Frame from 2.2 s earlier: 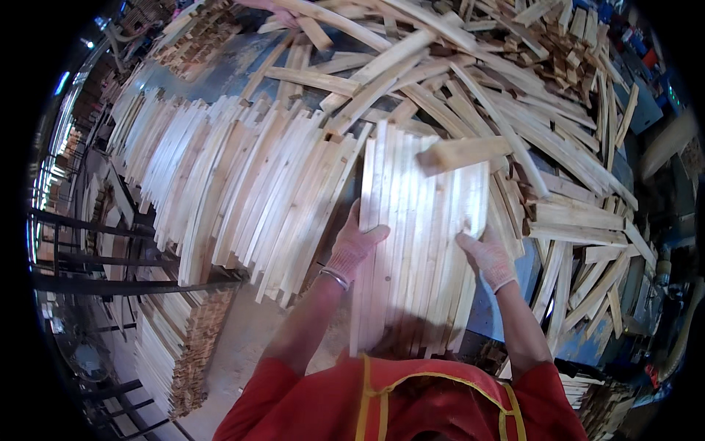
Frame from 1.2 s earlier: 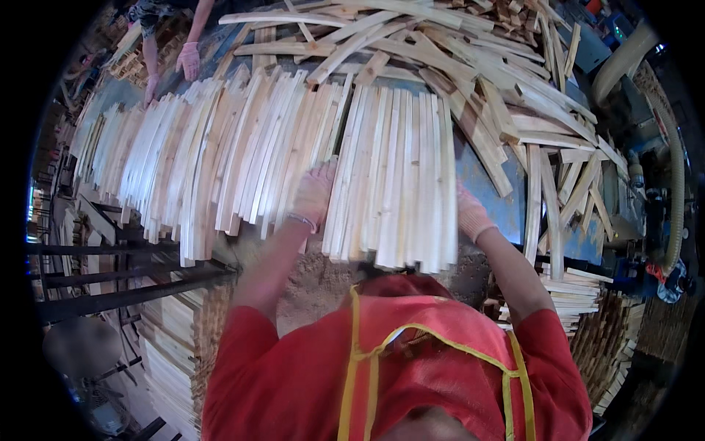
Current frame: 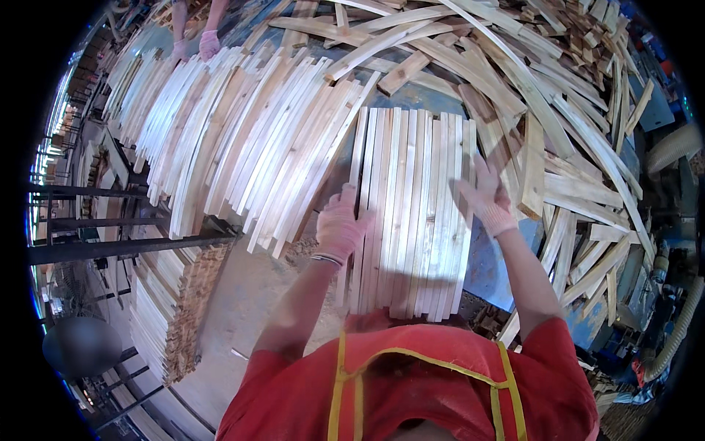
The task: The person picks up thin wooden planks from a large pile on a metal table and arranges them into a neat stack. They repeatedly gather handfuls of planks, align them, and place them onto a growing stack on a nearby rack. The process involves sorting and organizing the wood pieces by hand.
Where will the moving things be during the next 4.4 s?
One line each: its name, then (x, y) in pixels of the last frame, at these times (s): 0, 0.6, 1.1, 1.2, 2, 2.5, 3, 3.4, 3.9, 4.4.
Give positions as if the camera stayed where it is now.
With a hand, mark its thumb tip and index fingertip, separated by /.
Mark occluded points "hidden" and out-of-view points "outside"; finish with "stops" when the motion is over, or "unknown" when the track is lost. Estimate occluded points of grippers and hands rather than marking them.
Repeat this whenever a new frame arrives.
bundle of pale wooden planks: (412, 209) (405, 194) (421, 203) (423, 209) (402, 209) (455, 133) (207, 268) (177, 316) (166, 281) (174, 243)
left hand: (372, 217)/(348, 192) (436, 224)/(420, 193) (236, 132)/(232, 117) (216, 145)/(208, 119) (377, 206)/(349, 182) (395, 205)/(351, 148) (234, 351)/(198, 310) (200, 358)/(190, 355) (169, 304)/(167, 310) (171, 257)/(170, 264)
right hand: (455, 184)/(472, 155) (450, 130)/(458, 101) (459, 231)/(486, 214) (458, 228)/(487, 214) (440, 209)/(445, 202) (500, 187)/(519, 169) (293, 310)/(297, 280) (204, 319)/(205, 302) (168, 270)/(180, 252) (179, 233)/(190, 217)

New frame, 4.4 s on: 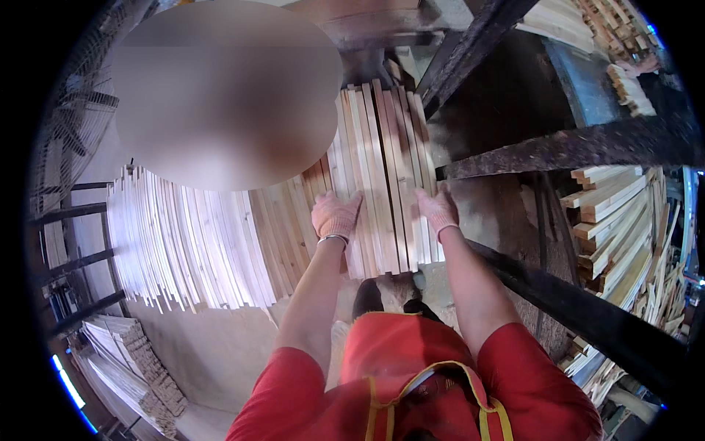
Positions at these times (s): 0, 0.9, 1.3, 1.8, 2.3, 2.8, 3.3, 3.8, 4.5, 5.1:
bundle of pale wooden planks: (383, 182) (376, 185) (366, 186) (370, 187) (367, 182) (373, 183) (377, 185) (378, 179) (367, 184) (365, 185)
left hand: (362, 199)/(330, 192) (360, 214)/(328, 204) (359, 218)/(331, 208) (359, 224)/(330, 210) (359, 219)/(332, 206) (359, 218)/(330, 206) (358, 222)/(328, 209) (360, 217)/(331, 204) (338, 242)/(314, 220) (315, 292)/(297, 270)
right hand: (420, 191)/(446, 186) (414, 176)/(434, 164) (410, 172)/(432, 155) (412, 161)/(420, 149) (399, 187)/(414, 182) (427, 193)/(441, 185) (444, 191)/(456, 197) (419, 201)/(439, 177) (380, 209)/(392, 191) (360, 239)/(380, 211)

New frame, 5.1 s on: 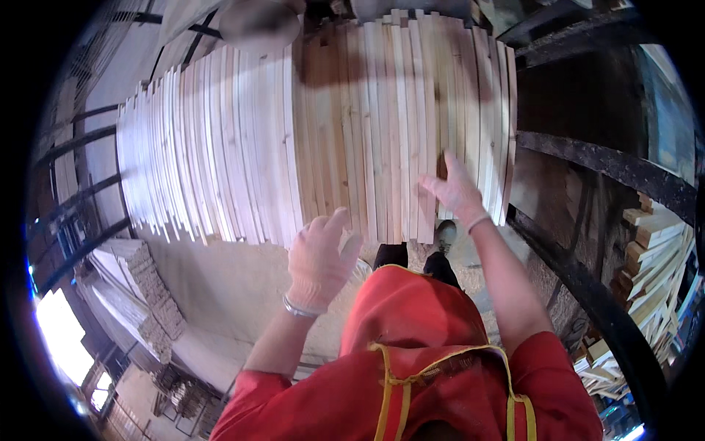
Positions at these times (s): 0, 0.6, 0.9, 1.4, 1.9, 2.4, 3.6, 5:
long row of aligned wooden planks: hidden (627, 233) (627, 233) (627, 233) (627, 233) (615, 253) (665, 240) (665, 240)
handful of wooden planks: hidden hidden (603, 370) (603, 370) (603, 370) (603, 370) (607, 370) (620, 321)
left hand: (360, 239)/(342, 210) (382, 179)/(364, 147) (429, 269)/(443, 248) (500, 378)/(517, 366) (549, 385)/(565, 375) (569, 355)/(575, 350) (617, 305)/(630, 298) (598, 322)/(616, 304)
right hand: (416, 183)/(441, 156) (442, 273)/(450, 255) (489, 345)/(503, 328) (518, 388)/(526, 381) (588, 363)/(585, 355) (595, 352)/(591, 346) (610, 360)/(611, 358) (614, 320)/(612, 321)

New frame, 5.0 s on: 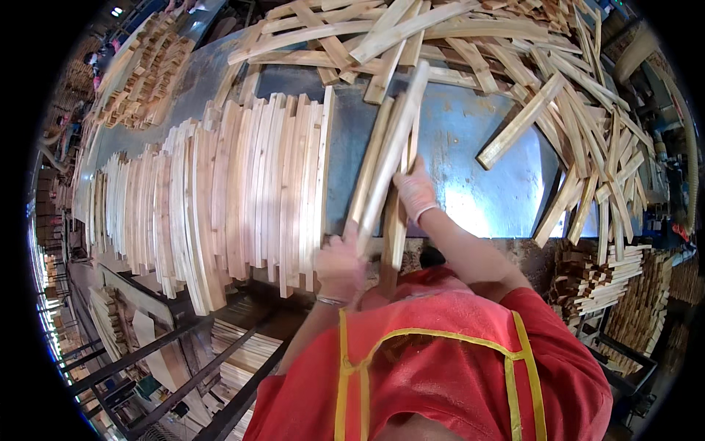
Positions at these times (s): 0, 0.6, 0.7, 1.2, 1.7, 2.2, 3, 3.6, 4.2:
handful of wooden planks: (388, 176) (355, 177) (342, 176) (336, 163) (344, 186) stops
pale wooden plank: (394, 50) (394, 50) (394, 50) (392, 46) (369, 186) (350, 198) (350, 198) hidden hidden
tan wooden plank: (522, 119) (522, 119) (522, 119) (522, 119) (522, 119) (522, 119) (466, 160) (375, 187) (375, 187)
tan wooden plank: hidden hidden hidden hidden hidden hidden (517, 108) (423, 168) (401, 181)
left hand: (367, 255)/(345, 225) (375, 257)/(341, 231) (365, 237)/(326, 214) (357, 218)/(332, 190) (372, 201)/(351, 173) (450, 197)/(437, 162) (426, 251)/(416, 222) (414, 221)/(395, 199) (418, 236)/(412, 227)
right hand: (402, 172)/(415, 158) (369, 220)/(374, 201) (362, 219)/(359, 203) (374, 80)/(375, 82) (379, 271)/(375, 257) (556, 122)/(572, 115) (503, 135)/(511, 137) (463, 181)/(464, 170) (467, 219)/(476, 197)

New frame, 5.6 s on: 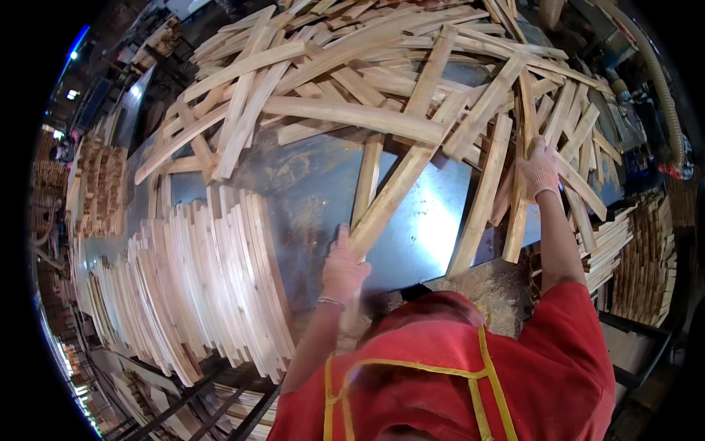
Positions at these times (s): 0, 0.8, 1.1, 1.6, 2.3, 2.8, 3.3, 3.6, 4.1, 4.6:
pale wooden plank: (365, 204) (280, 262) hidden hidden hidden hidden hidden hidden hidden hidden
knotty wooden plank: (405, 176) (307, 230) (307, 230) (329, 205) (282, 253) hidden hidden hidden hidden hidden
bark-edged wooden plank: (529, 127) (398, 176) (267, 249) (220, 282) (217, 289) stops
tan wooden plank: hidden hidden hidden hidden (400, 138) (363, 193) (301, 249) (283, 270) hidden hidden
pale wooden plank: hidden hidden hidden hidden (416, 89) (409, 141) (324, 251) (295, 263) hidden hidden
pale wooden plank: hidden (326, 141) (326, 141) (326, 141) (326, 141) (326, 141) (326, 141) (315, 147) (329, 211) (338, 249)
tan wooden plank: hidden (487, 188) (487, 188) (487, 188) (487, 188) (487, 188) (487, 188) (487, 188) (481, 202) (362, 249)
left hand: (364, 266)/(340, 228) (301, 308)/(279, 287) (303, 278)/(287, 264) (241, 308)/(221, 302) (310, 304)/(289, 284) (377, 264)/(349, 234) (327, 305)/(306, 286) (322, 309)/(296, 288) (359, 279)/(328, 253) (348, 320)/(334, 294)
right hand: (524, 154)/(542, 137) (393, 242)/(400, 203) (321, 289)/(302, 247) (337, 229)/(349, 217) (390, 149)/(397, 121) (402, 165)/(418, 149) (329, 275)/(333, 247) (351, 195)/(355, 178) (456, 189)/(475, 166) (358, 251)/(366, 221)

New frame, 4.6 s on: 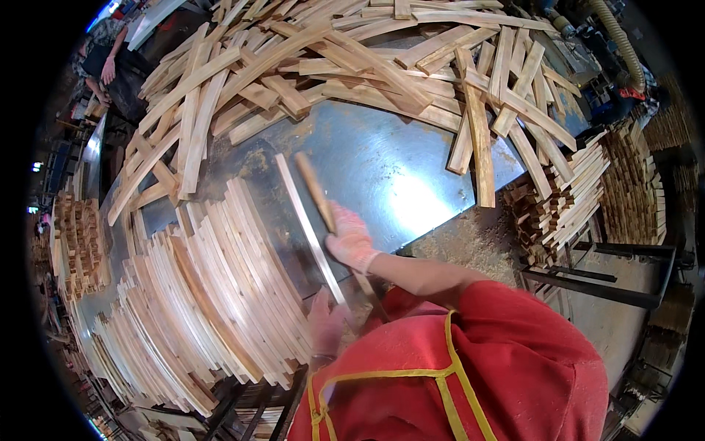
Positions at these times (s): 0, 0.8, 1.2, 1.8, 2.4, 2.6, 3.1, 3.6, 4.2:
dark-edged wooden plank: (479, 127) (421, 164) (399, 191) (287, 251) hidden hidden hidden hidden hidden
tan wooden plank: hidden (476, 106) (476, 106) (398, 169) (582, 185) (583, 221) (587, 221) hidden hidden
tan wooden plank: hidden hidden hidden hidden (468, 114) (461, 99) (472, 99) (454, 240) (298, 250)
pale wooden plank: hidden hidden hidden hidden (551, 146) (551, 146) (551, 146) (541, 139) (539, 136)
left hand: (341, 305)/(320, 283) (394, 244)/(362, 218) (393, 256)/(377, 237) (324, 290)/(300, 270) (401, 219)/(391, 183) (458, 163)/(455, 127) (479, 150)/(476, 123) (427, 299)/(419, 278) (368, 248)/(341, 221)
right hand: (332, 233)/(333, 202) (428, 202)/(439, 180) (483, 84)/(501, 77) (434, 156)/(418, 138) (566, 207)/(574, 201) (577, 229)/(579, 229) (567, 205)/(567, 205) (548, 177)/(553, 168) (457, 142)/(469, 136)

